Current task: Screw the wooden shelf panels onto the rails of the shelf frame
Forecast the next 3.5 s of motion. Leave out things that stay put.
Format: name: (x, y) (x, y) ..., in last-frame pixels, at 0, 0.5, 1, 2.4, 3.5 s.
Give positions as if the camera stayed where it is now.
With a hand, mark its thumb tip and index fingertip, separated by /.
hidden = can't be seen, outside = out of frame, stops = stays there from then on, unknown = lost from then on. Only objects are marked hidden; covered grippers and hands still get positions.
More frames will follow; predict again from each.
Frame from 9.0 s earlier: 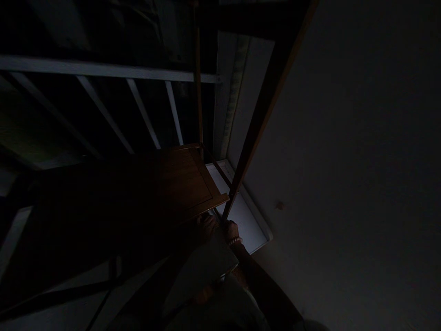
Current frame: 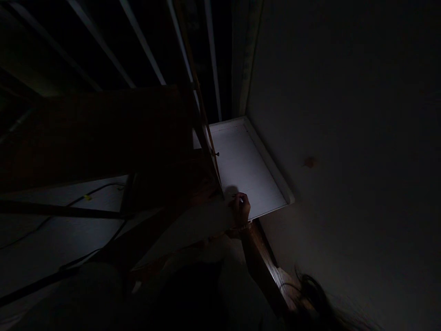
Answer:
wooden shelf side frame: hidden (205, 163) (205, 161) (226, 144) (235, 146)
right hand: (236, 194)/(231, 194) (230, 186)/(228, 183) unknown

